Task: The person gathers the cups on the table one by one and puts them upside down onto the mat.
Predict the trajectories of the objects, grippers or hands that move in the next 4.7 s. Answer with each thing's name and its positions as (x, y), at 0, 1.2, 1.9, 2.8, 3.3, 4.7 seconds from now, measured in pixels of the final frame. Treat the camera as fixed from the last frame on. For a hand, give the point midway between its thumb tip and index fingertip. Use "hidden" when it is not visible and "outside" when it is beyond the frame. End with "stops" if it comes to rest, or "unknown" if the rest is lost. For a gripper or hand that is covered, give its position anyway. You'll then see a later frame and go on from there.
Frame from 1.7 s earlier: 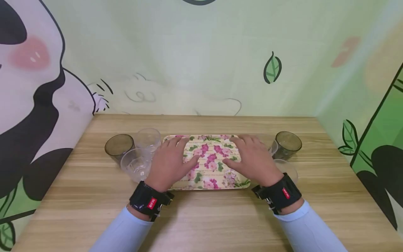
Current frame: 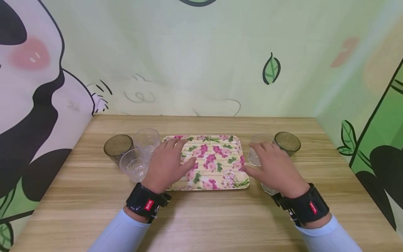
clear faceted glass: (277, 178) (277, 178) (277, 178) (275, 178) (276, 177) (266, 169)
right hand: (241, 154) (252, 160) (255, 164) (257, 166) (259, 167) (257, 161)

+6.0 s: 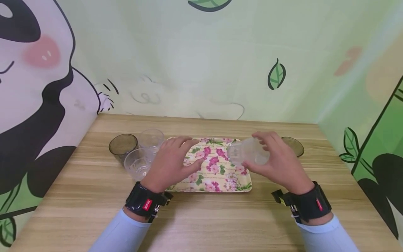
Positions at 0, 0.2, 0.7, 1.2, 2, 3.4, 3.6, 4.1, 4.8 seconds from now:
clear faceted glass: (247, 153) (243, 151) (232, 149) (225, 149) (220, 155) (214, 155) (209, 154) (204, 152) (198, 150)
left hand: (198, 149) (198, 149) (197, 148) (200, 149) (206, 153) (205, 154) (203, 153) (200, 151) (196, 145)
right hand: (242, 149) (240, 148) (230, 145) (224, 146) (219, 151) stops

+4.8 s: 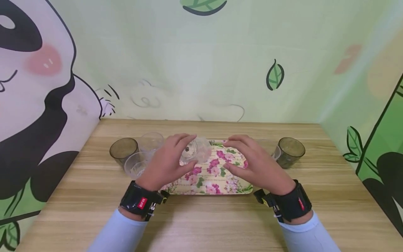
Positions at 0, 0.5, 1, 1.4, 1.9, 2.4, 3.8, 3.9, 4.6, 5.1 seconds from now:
clear faceted glass: (196, 152) (194, 150) (189, 148) (186, 148) (183, 148) stops
left hand: (195, 147) (193, 143) (192, 141) (191, 141) (188, 142) (186, 140) (188, 134) (189, 134) (197, 140) (207, 146)
right hand: (220, 153) (220, 153) (220, 153) (220, 154) (221, 155) (220, 156) (222, 150) (224, 147) (228, 144) (231, 146)

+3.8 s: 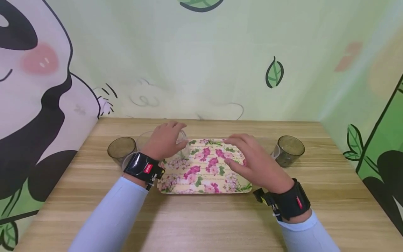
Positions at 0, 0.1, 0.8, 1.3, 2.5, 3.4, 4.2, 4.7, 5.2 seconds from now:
left hand: (186, 133) (188, 133) (195, 139) (205, 146) (198, 142) (199, 142) (202, 144) stops
right hand: (221, 149) (223, 146) (226, 143) (229, 145) (232, 144) (259, 137) (260, 135) (254, 141) (252, 145)

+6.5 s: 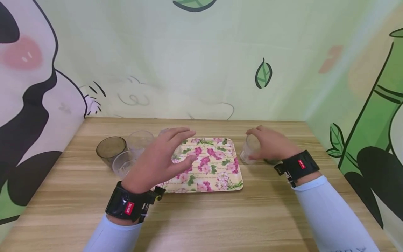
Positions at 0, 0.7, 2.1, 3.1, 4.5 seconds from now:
clear faceted glass: (253, 149) (246, 140) (229, 140) (216, 153) (209, 153)
left hand: (193, 143) (194, 143) (191, 142) (203, 154) (201, 152)
right hand: (241, 144) (241, 136) (233, 141) (220, 151) (217, 152)

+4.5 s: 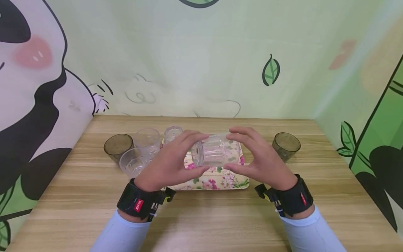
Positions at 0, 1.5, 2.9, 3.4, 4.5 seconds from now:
clear faceted glass: (215, 151) (208, 144) (198, 144) stops
left hand: (206, 150) (207, 140) (201, 138) stops
right hand: (223, 150) (234, 138) (228, 142) stops

